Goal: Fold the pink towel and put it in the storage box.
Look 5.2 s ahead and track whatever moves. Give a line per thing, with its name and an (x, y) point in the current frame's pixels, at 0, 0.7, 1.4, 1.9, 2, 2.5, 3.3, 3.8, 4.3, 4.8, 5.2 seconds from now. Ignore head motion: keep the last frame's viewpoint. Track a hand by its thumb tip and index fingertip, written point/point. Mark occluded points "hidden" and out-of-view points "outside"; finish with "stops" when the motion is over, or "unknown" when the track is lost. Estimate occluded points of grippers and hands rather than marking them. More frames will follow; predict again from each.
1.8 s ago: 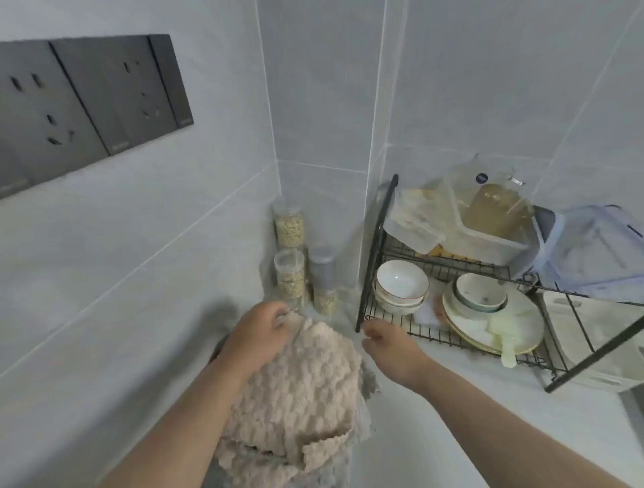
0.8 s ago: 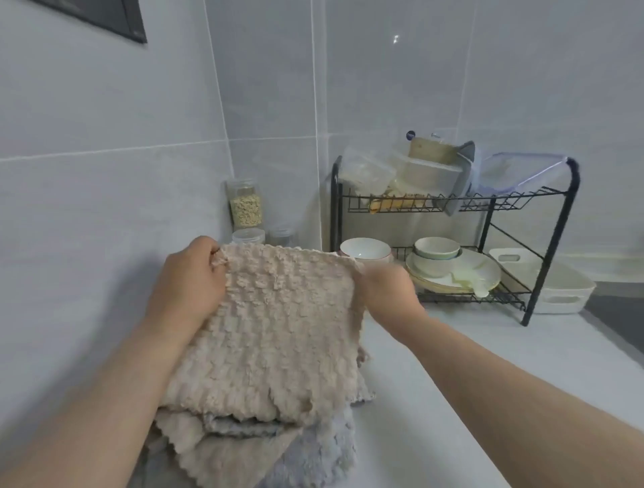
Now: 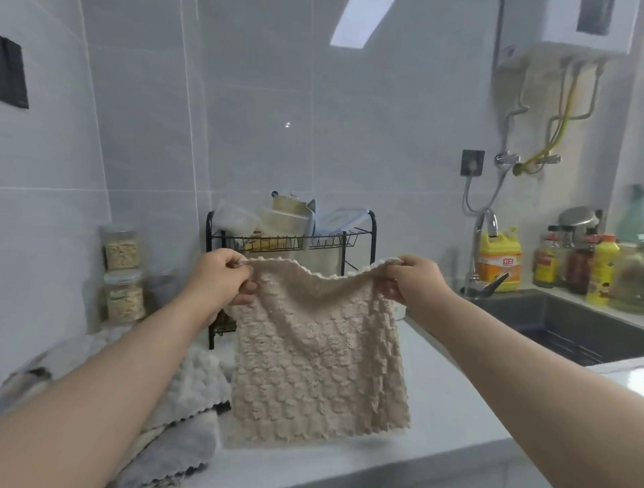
pink textured towel: (317, 352) (330, 393) (329, 396) (333, 400) (333, 398) (337, 388) (337, 408) (340, 405) (375, 390) (340, 402) (314, 406)
left hand: (249, 268)/(252, 268) (261, 436)/(276, 439) (304, 393)/(291, 376) (271, 346)/(268, 349) (273, 342)/(273, 341) (275, 357)/(276, 355) (279, 435)/(276, 447) (293, 407)/(298, 397) (363, 418)/(348, 380) (255, 398)/(252, 408) (251, 398)/(244, 413)
right hand: (382, 279)/(385, 274) (430, 412)/(406, 411) (361, 377)/(365, 366) (365, 338)/(364, 338) (364, 336)/(366, 338) (404, 336)/(390, 338) (418, 416)/(411, 416) (396, 384)/(401, 382) (415, 366)/(410, 357) (367, 352)/(354, 345) (290, 390)/(297, 392)

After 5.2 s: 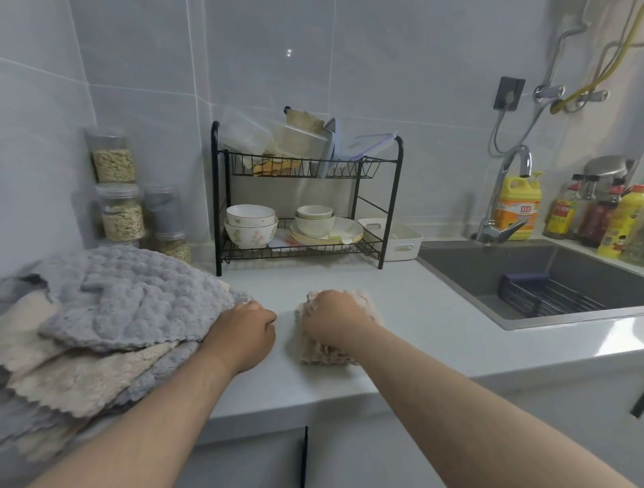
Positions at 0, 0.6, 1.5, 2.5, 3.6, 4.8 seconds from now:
pink textured towel: (334, 332) (337, 326) (352, 323) (351, 323) (351, 324) outside
left hand: (267, 321)/(261, 335) (268, 318)/(271, 325) (335, 325)/(332, 305) (342, 328)/(323, 294) (324, 330)/(312, 299) outside
right hand: (309, 316)/(315, 318) (361, 326)/(376, 336) (371, 327)/(368, 318) (375, 327)/(379, 301) (378, 329)/(379, 304) outside

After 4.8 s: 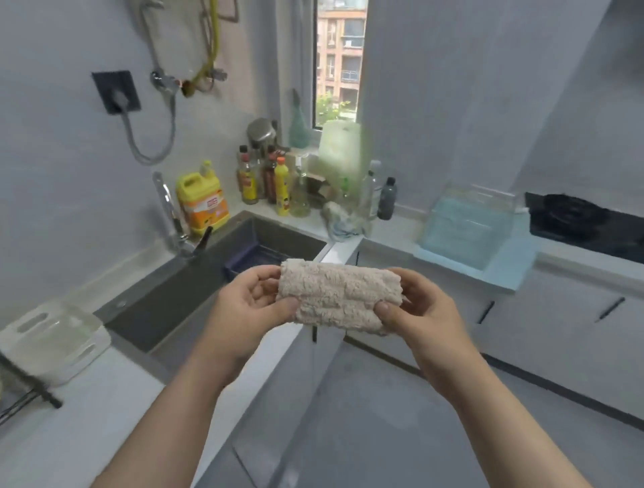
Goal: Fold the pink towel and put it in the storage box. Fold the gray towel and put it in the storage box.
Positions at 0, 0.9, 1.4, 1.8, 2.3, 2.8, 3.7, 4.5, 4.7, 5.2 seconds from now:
pink textured towel: (339, 295) (534, 194) (513, 167) (510, 171) (479, 197) (459, 204) (450, 198) (460, 202) (460, 202) hidden
left hand: (302, 309)/(290, 274) (490, 204)/(491, 188) (483, 176)/(484, 165) (484, 174)/(491, 172) (443, 185)/(449, 183) (427, 206)/(435, 215) (419, 205)/(428, 217) (452, 140)/(442, 152) (477, 145)/(460, 150) (501, 213)/(437, 224)
right hand: (377, 310)/(375, 281) (549, 217)/(556, 196) (525, 186)/(529, 170) (514, 182)/(508, 160) (474, 206)/(474, 196) (441, 220)/(450, 205) (458, 199)/(451, 200) (505, 139)/(490, 143) (513, 147)/(495, 147) (482, 188)/(460, 185)

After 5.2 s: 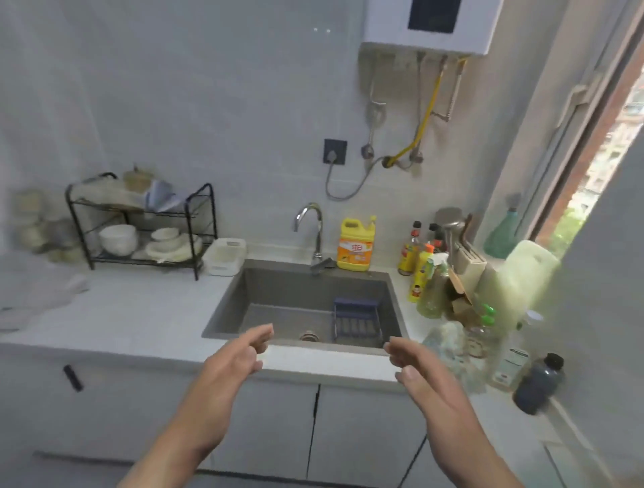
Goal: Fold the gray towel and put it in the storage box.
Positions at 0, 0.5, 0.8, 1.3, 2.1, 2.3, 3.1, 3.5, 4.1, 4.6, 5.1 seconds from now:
gray textured towel: (35, 282) (35, 282) (35, 282) (35, 282) (17, 294) (28, 306) (27, 283) (22, 285) (2, 278) (45, 298) (105, 270)
left hand: (256, 347)/(272, 326) outside outside outside (12, 235)/(23, 237) (26, 251)/(43, 252) (3, 246)/(9, 246) (1, 276)/(2, 274) outside (18, 263)/(8, 267) (74, 241)/(69, 238)
right hand: (401, 372)/(384, 343) (35, 301)/(37, 287) (10, 282)/(1, 269) (30, 246)/(21, 241) (54, 271)/(52, 276) (55, 285)/(54, 290) (48, 274)/(50, 270) (23, 267)/(23, 267) (29, 236)/(14, 233) (62, 251)/(59, 248) (128, 240)/(125, 237)

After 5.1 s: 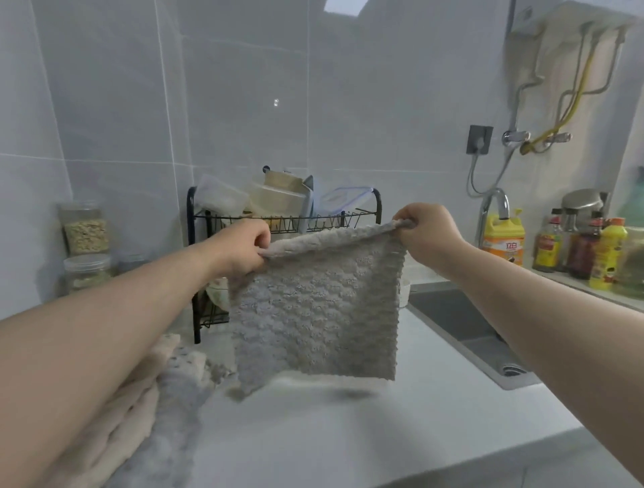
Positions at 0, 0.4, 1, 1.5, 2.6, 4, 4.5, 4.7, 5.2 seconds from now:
gray textured towel: (322, 307) (328, 330) (319, 407) (319, 407) (326, 403) (338, 422) (375, 398) (380, 398) (342, 421)
left hand: (263, 263)/(266, 252) (260, 346)/(262, 343) outside/(286, 407) (285, 378)/(275, 347) (241, 369)/(247, 365) (272, 438)/(276, 417) (368, 437)/(345, 377) (364, 418)/(346, 373) (248, 403)/(261, 395)
right hand: (404, 229)/(391, 227) (407, 324)/(399, 320) (382, 423)/(376, 388) (362, 374)/(366, 357) (396, 347)/(394, 347) (397, 393)/(402, 392) (417, 363)/(410, 352) (420, 353)/(418, 351) (343, 353)/(345, 360)

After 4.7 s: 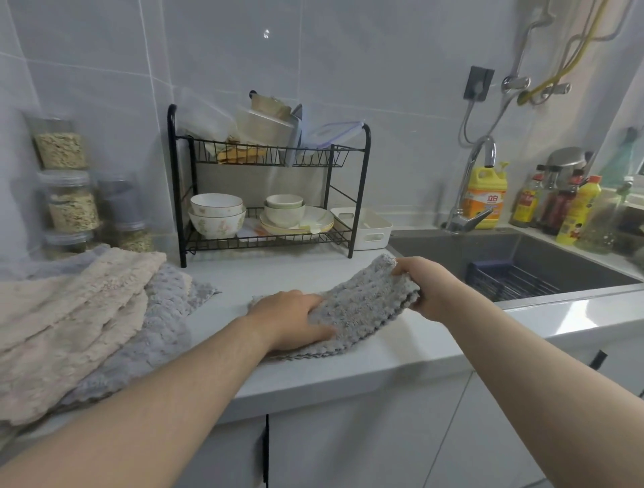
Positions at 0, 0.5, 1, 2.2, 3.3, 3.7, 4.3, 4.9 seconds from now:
gray textured towel: (352, 312) (317, 325) (309, 316) (292, 289) (292, 316) (295, 311) stops
left hand: (336, 327)/(324, 294) (232, 314)/(244, 310) (210, 328)/(214, 328) (277, 290)/(278, 274) (248, 283)/(271, 293) (273, 319)/(266, 283) (275, 304)/(270, 294) (269, 313)/(263, 286)
right hand: (392, 276)/(391, 277) (322, 272)/(323, 278) (255, 327)/(274, 326) (318, 275)/(321, 280) (328, 293)/(311, 301) (321, 320)/(321, 298) (327, 309)/(328, 289) (324, 314)/(324, 289)

